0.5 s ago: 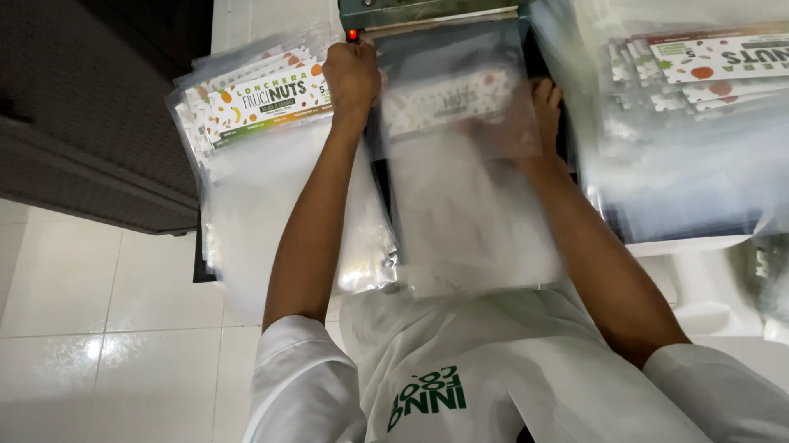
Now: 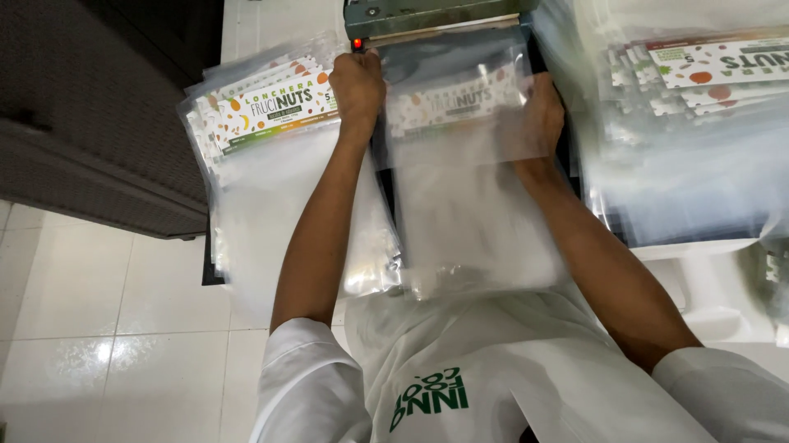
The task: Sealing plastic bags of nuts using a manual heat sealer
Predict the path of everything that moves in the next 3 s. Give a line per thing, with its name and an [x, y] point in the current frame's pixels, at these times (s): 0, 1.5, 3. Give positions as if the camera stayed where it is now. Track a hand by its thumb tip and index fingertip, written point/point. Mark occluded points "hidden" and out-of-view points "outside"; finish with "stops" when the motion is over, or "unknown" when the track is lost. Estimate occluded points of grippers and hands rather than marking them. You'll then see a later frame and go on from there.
clear plastic bag with FruciNuts label: [455, 89] [456, 113] [453, 91]
left hand: [372, 50]/[369, 82] [377, 81]/[377, 116] [373, 55]/[370, 88]
right hand: [522, 104]/[525, 101] [503, 49]/[501, 62] [508, 152]/[532, 101]

